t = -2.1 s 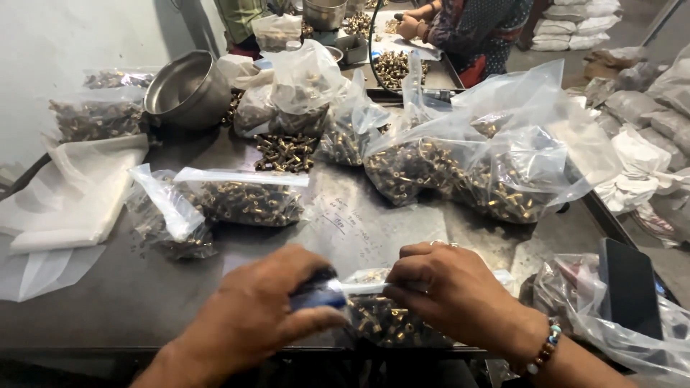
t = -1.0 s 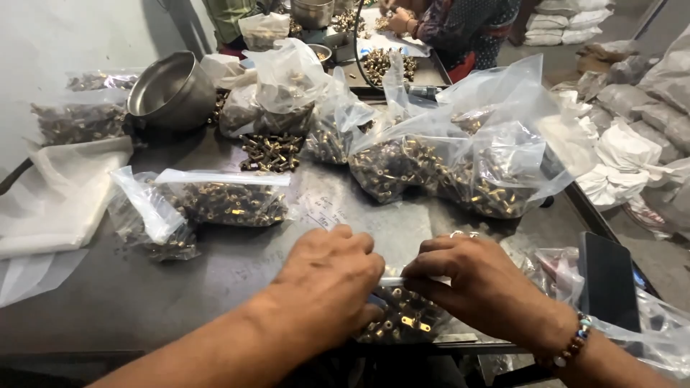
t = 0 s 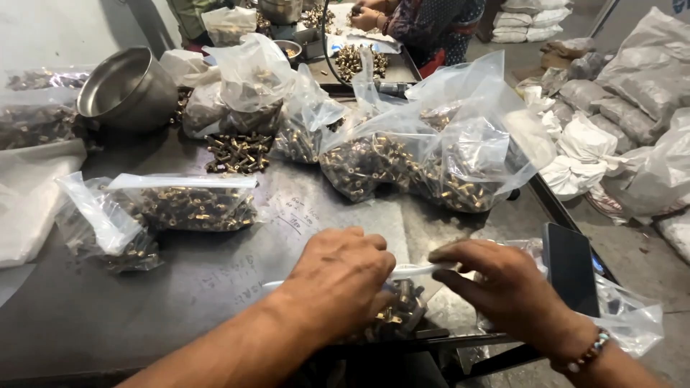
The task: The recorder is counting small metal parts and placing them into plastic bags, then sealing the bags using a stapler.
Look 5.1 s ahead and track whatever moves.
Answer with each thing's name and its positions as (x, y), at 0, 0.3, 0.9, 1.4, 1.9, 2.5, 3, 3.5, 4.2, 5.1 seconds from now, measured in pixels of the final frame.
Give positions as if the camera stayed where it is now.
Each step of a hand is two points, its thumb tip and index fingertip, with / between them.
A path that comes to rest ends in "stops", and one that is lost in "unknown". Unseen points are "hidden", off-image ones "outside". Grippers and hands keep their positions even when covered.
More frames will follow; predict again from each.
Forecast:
blue stapler: (395, 295) (417, 294) (275, 269) (135, 322) (153, 307) (166, 302) (169, 303) (186, 333) stops
folded-top bag of brass parts: (388, 305) (377, 305) (363, 300) (284, 261) (151, 200) (141, 191) stops
clear bag of brass parts: (369, 162) (369, 162) (369, 162) (369, 162) (369, 162) (367, 158) (367, 169) (372, 269) (385, 276) (358, 285)
stapled bag of brass parts: (194, 203) (194, 203) (194, 203) (194, 203) (138, 152) (135, 143) stops
left hand: (384, 300)/(373, 283) (419, 309)/(403, 278) (319, 290)/(298, 248) (228, 330)/(206, 292) (231, 335)/(214, 293) (234, 326)/(215, 289) (235, 321)/(208, 284) (268, 322)/(279, 297) (337, 298)/(318, 276) (293, 223)/(267, 232)
right hand: (436, 281)/(429, 261) (443, 278)/(446, 270) (405, 346)/(407, 264) (343, 296)/(348, 251) (201, 237)/(229, 215) (361, 152)/(378, 95) (373, 177)/(386, 179) (372, 304)/(372, 313) (404, 336)/(423, 323) (459, 227)/(468, 211)

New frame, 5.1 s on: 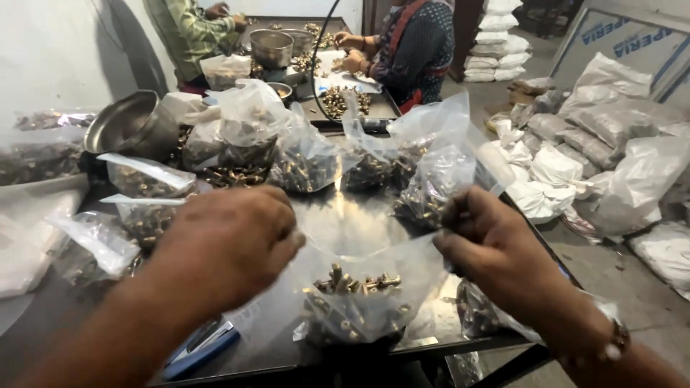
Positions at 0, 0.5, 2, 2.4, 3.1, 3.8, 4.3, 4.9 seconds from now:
clear bag of brass parts: (354, 302) (355, 315) (357, 268) (354, 287) (354, 306) (353, 302) (351, 325) (352, 318)
left hand: (300, 239)/(276, 248) (290, 256)/(270, 260) (314, 200)/(301, 200) (302, 234)/(278, 239) (284, 290)/(259, 288) (283, 266)/(295, 263) (278, 280)/(299, 284) (279, 282)/(279, 267)
right hand: (438, 239)/(445, 226) (449, 260)/(450, 249) (416, 204)/(430, 211) (469, 246)/(469, 248) (457, 299)/(458, 287) (450, 265)/(435, 258) (445, 281)/(423, 297) (440, 279)/(439, 278)

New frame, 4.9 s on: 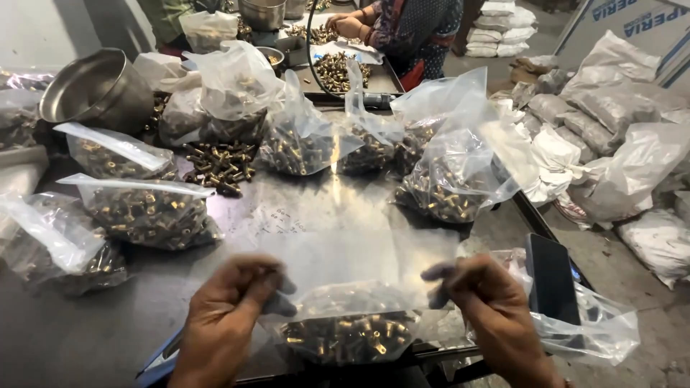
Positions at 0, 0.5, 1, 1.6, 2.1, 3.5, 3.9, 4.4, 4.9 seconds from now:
blue stapler: (162, 359) (162, 359) (162, 359) (162, 359) (162, 359) (188, 353) (194, 333) (278, 351) hidden
clear bag of brass parts: (350, 321) (352, 322) (352, 331) (349, 332) (350, 331) (331, 338) (326, 335) (323, 338) (331, 336)
left hand: (270, 285)/(270, 267) (303, 324)/(309, 268) (296, 318)/(281, 310) (317, 325)/(318, 310) (279, 294)/(288, 287) (199, 332)/(194, 303) (213, 338)/(196, 306) (283, 375)/(287, 315) (298, 331)/(298, 331)
right hand: (454, 286)/(452, 285) (432, 307)/(416, 271) (431, 308)/(428, 292) (389, 310)/(386, 299) (390, 286)/(395, 288) (344, 332)/(351, 322) (342, 329)/(342, 317) (336, 331)/(339, 326) (350, 336)/(347, 326)

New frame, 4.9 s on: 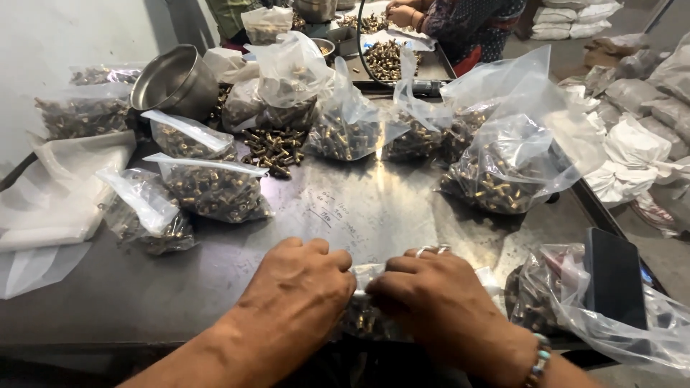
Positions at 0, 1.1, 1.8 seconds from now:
clear bag of brass parts: (364, 305) (421, 307) (422, 306)
left hand: (334, 297)/(334, 298) (394, 324)/(390, 301) (398, 336)/(391, 294)
right hand: (382, 307)/(380, 297) (472, 302)/(472, 291) (473, 301)/(470, 291)

